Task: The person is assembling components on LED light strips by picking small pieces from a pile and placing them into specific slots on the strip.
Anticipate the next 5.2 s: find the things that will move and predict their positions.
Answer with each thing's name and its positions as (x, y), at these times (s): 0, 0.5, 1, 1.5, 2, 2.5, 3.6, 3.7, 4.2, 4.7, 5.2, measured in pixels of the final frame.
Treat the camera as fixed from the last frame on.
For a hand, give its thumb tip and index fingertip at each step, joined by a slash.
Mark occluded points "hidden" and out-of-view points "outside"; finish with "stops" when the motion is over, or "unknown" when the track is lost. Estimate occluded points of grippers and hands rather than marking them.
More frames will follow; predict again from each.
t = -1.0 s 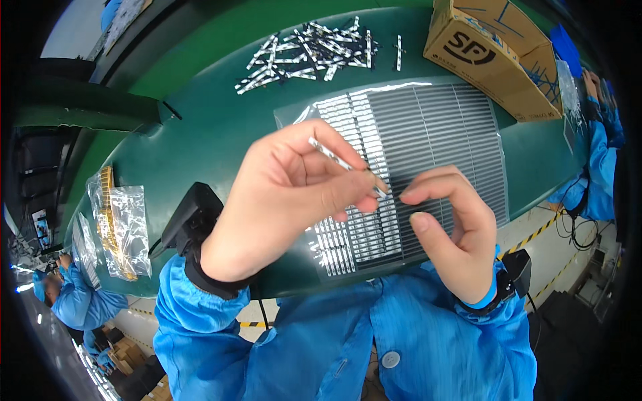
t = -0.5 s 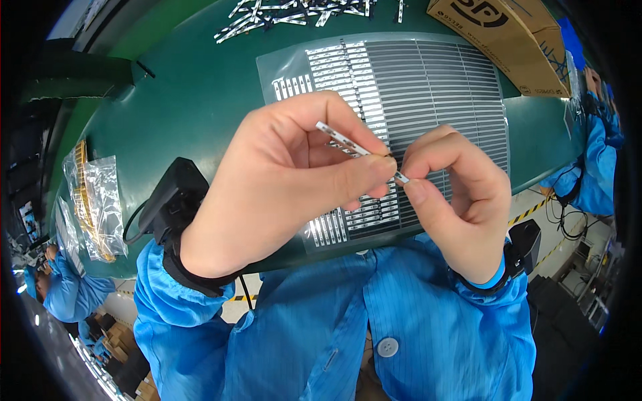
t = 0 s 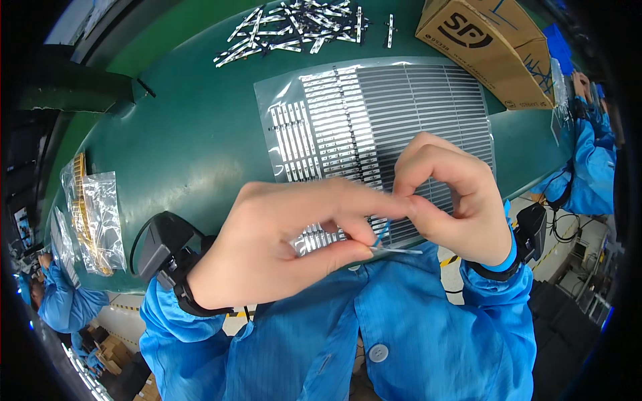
white LED strip: (386, 250) (347, 245) (315, 220) (375, 229) (379, 248) (369, 249) (366, 245) (365, 245) (362, 243) (366, 244) (367, 245)
thin blue backing film: (383, 232) (528, 17) hidden hidden hidden hidden hidden hidden hidden hidden hidden
left hand: (363, 249)/(378, 229) (326, 239)/(335, 238) (331, 232)/(352, 187) (348, 243)/(357, 155) (304, 260)/(325, 257) (310, 256)/(334, 256) (309, 255)/(333, 257) (307, 256)/(333, 257) (308, 276)/(345, 253) (309, 270)/(343, 254) (323, 284)/(351, 252)
right hand: (405, 214)/(406, 203) (543, 28)/(542, 27) (534, 37)/(528, 32) (401, 231)/(407, 219) (403, 250)/(408, 249) (396, 251)/(401, 249) (392, 246)/(395, 243) (393, 246)/(395, 242) (387, 242)/(394, 236) (401, 238)/(408, 232) (397, 240)/(399, 234)

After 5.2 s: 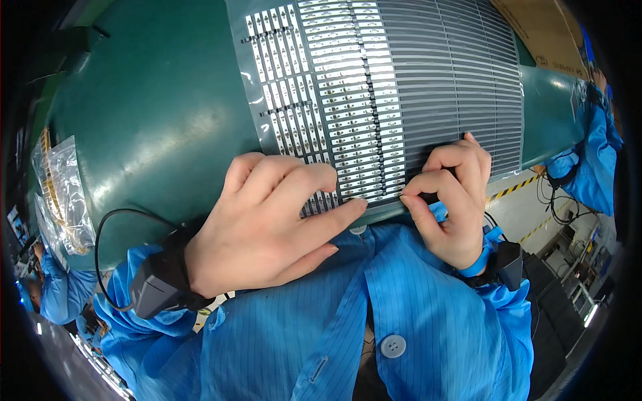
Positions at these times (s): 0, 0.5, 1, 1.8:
left hand: (317, 250)/(354, 210) (341, 43)/(355, 11) outside outside

